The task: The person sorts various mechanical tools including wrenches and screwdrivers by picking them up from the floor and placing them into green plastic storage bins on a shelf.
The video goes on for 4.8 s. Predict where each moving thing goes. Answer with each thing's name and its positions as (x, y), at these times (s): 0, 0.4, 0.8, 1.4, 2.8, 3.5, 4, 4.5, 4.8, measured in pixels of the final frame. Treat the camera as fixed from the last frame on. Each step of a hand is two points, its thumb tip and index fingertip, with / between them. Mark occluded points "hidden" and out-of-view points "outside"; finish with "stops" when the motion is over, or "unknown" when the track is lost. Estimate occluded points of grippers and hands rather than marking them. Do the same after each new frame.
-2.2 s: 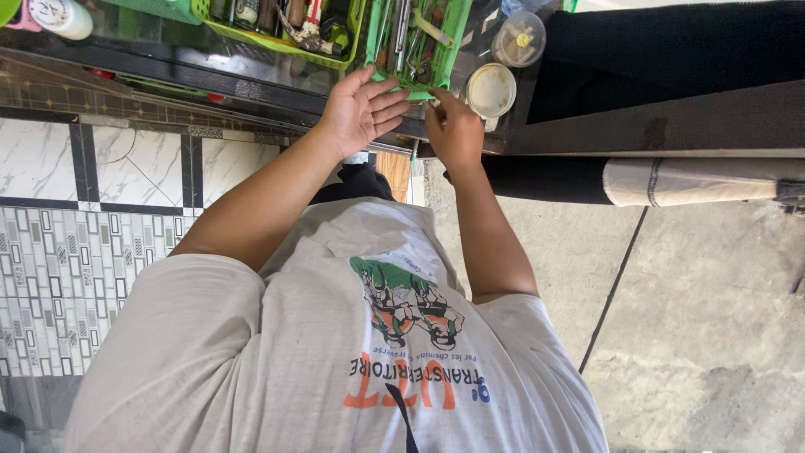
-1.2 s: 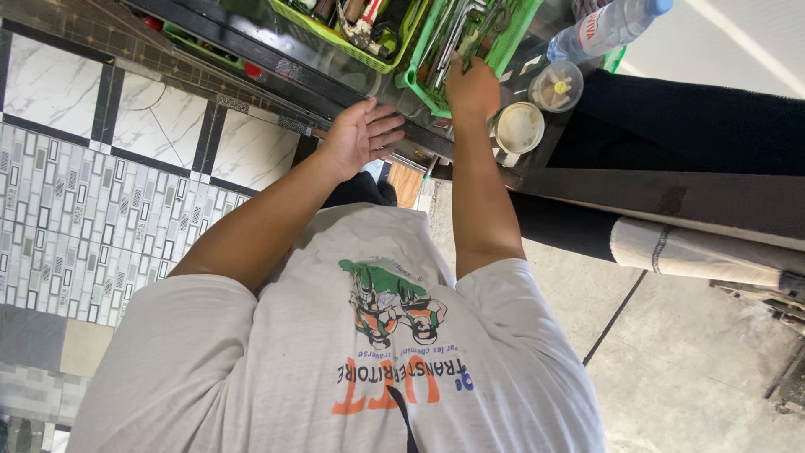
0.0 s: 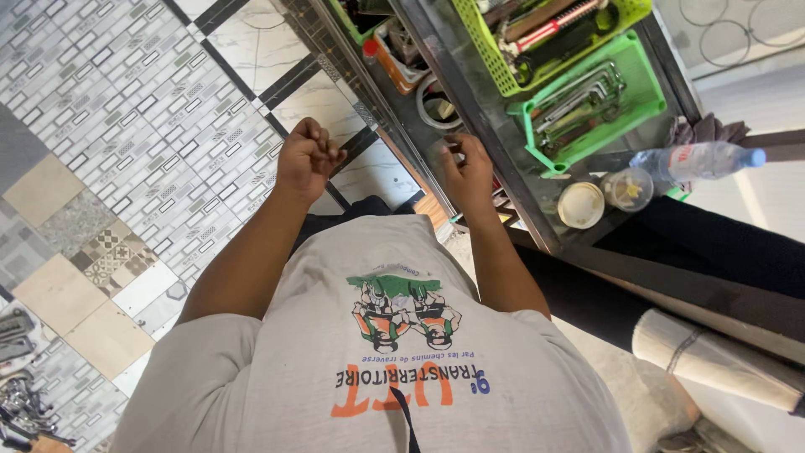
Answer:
left hand: (322, 156)/(313, 139) (203, 186)/(192, 177) (54, 252)/(66, 231) (95, 388)/(91, 373) outside outside outside outside outside
right hand: (443, 147)/(448, 137) (283, 137)/(276, 123) (90, 222)/(60, 203) (14, 342)/outside outside outside outside outside outside

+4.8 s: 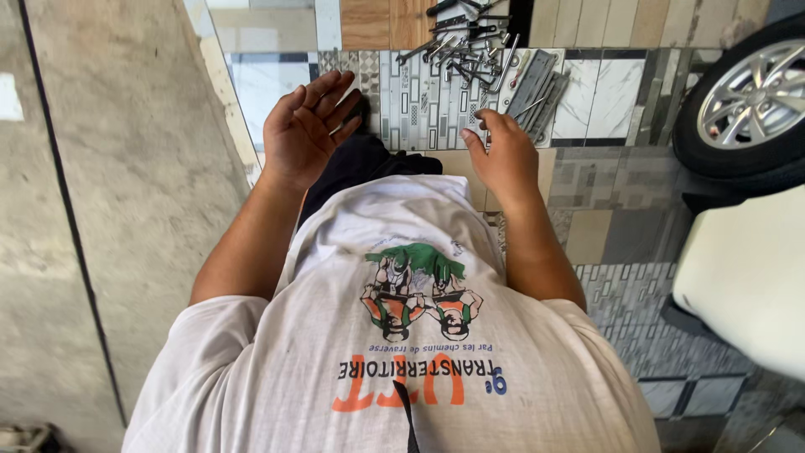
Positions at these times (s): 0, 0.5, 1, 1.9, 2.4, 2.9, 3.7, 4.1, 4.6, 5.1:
dark-handled screwdriver: hidden hidden hidden outside (464, 2) (457, 17) outside outside outside (555, 25)
left hand: (300, 89)/(337, 72) outside outside outside outside (441, 8)/(444, 4) outside outside outside outside
right hand: (465, 133)/(481, 113) (487, 70)/(536, 32) (522, 43)/(570, 13) (501, 5)/outside (470, 23)/(479, 13) (465, 27)/(468, 22) outside outside outside (527, 101)/(551, 119)

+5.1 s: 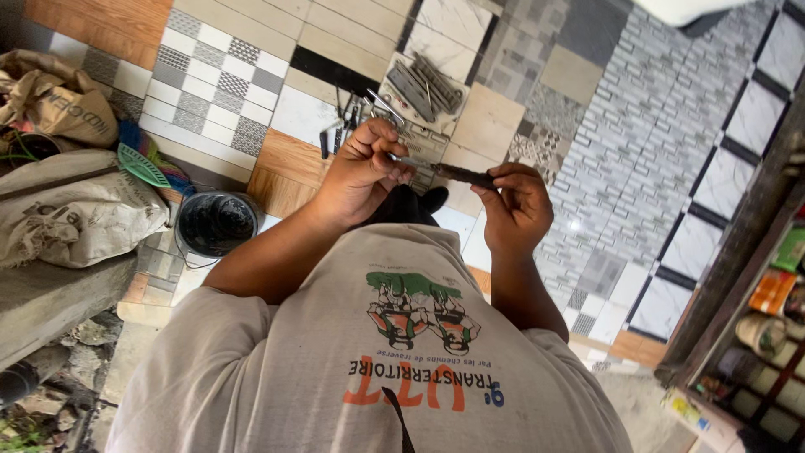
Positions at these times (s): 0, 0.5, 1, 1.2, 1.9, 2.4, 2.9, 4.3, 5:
dark-handled screwdriver: (449, 171) (581, 174) (702, 214) (699, 206) (768, 207) outside outside outside outside
left hand: (385, 152)/(389, 138) (517, 167)/(522, 143) (676, 182)/(684, 162) (690, 178)/(708, 157) (767, 187)/(798, 173) outside outside outside outside
right hand: (477, 185)/(500, 180) (608, 188)/(624, 173) (710, 240)/(692, 230) (690, 235)/(671, 227) (730, 237)/(722, 234) outside/(792, 326) (797, 371)/(781, 361) outside outside

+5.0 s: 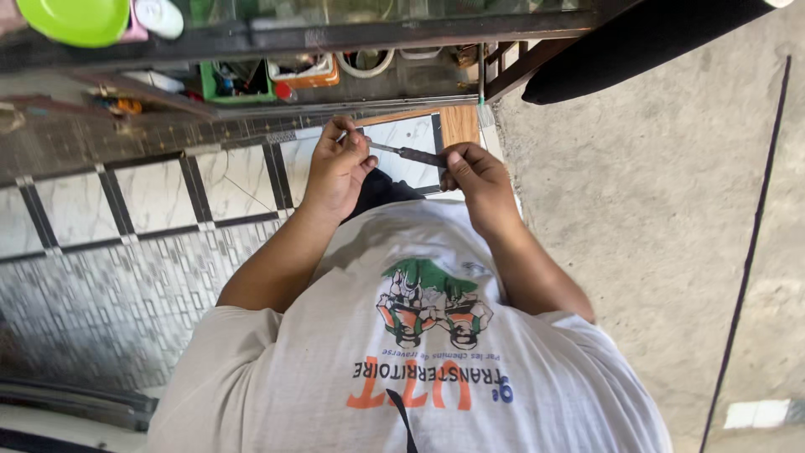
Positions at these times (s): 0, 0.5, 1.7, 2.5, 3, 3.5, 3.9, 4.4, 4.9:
dark-handled screwdriver: (410, 154) (383, 56) (416, 4) (403, 11) outside outside outside outside outside
left hand: (361, 138)/(350, 127) (331, 16)/(328, 7) (392, 43)/(403, 42) (392, 56)/(399, 43) (369, 29)/(373, 16) (316, 23)/(320, 15) (291, 51)/(296, 47) (295, 55)/(299, 51) (294, 66)/(300, 64)
right hand: (452, 155)/(442, 160) (418, 74)/(411, 74) (424, 18)/(417, 7) (407, 4)/(406, 11) outside outside outside outside outside

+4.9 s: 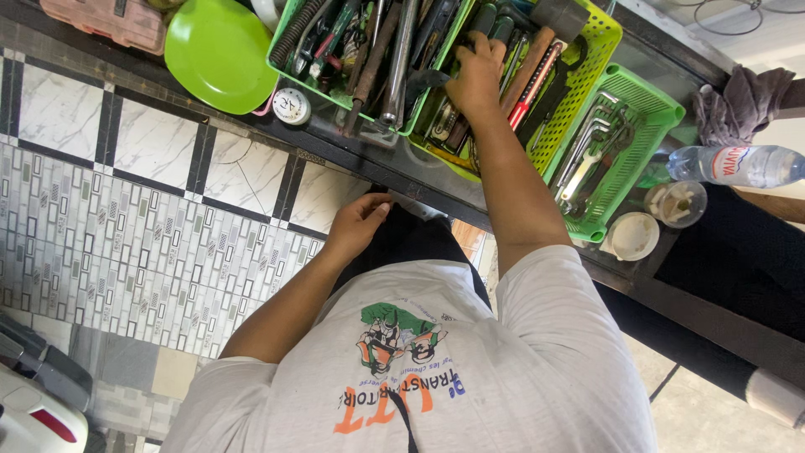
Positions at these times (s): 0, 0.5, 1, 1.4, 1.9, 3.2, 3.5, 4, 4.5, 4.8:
left hand: (386, 207)/(390, 198) (389, 211)/(393, 202) (387, 214)/(393, 207) (386, 214)/(393, 208) (407, 209)/(413, 202) (384, 214)/(392, 208) (421, 209)/(432, 204) (466, 298)/(475, 288) outside outside
right hand: (454, 82)/(458, 53) (445, 86)/(454, 60) (430, 101)/(448, 76) (429, 105)/(439, 85) (441, 109)/(449, 69) (451, 122)/(465, 83) (499, 209)/(534, 187) (515, 348)/(560, 345) outside outside

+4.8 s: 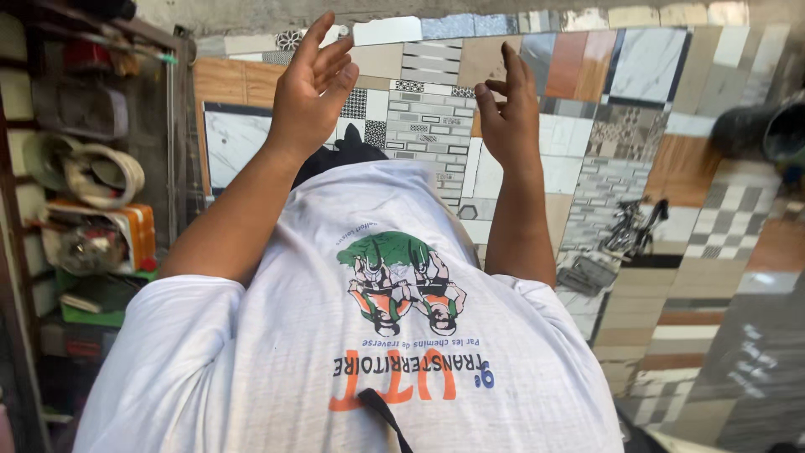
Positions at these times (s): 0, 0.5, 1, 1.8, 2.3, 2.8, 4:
left hand: (353, 69)/(325, 17) outside outside (579, 117)/(583, 116) (605, 204)/(603, 204) (679, 187)/(668, 192) outside
right hand: (480, 86)/(508, 45) (495, 100)/(549, 61) (515, 79)/(577, 65) (575, 194)/(622, 202) (581, 261)/(612, 272) (613, 269)/(638, 283) (789, 266)/outside

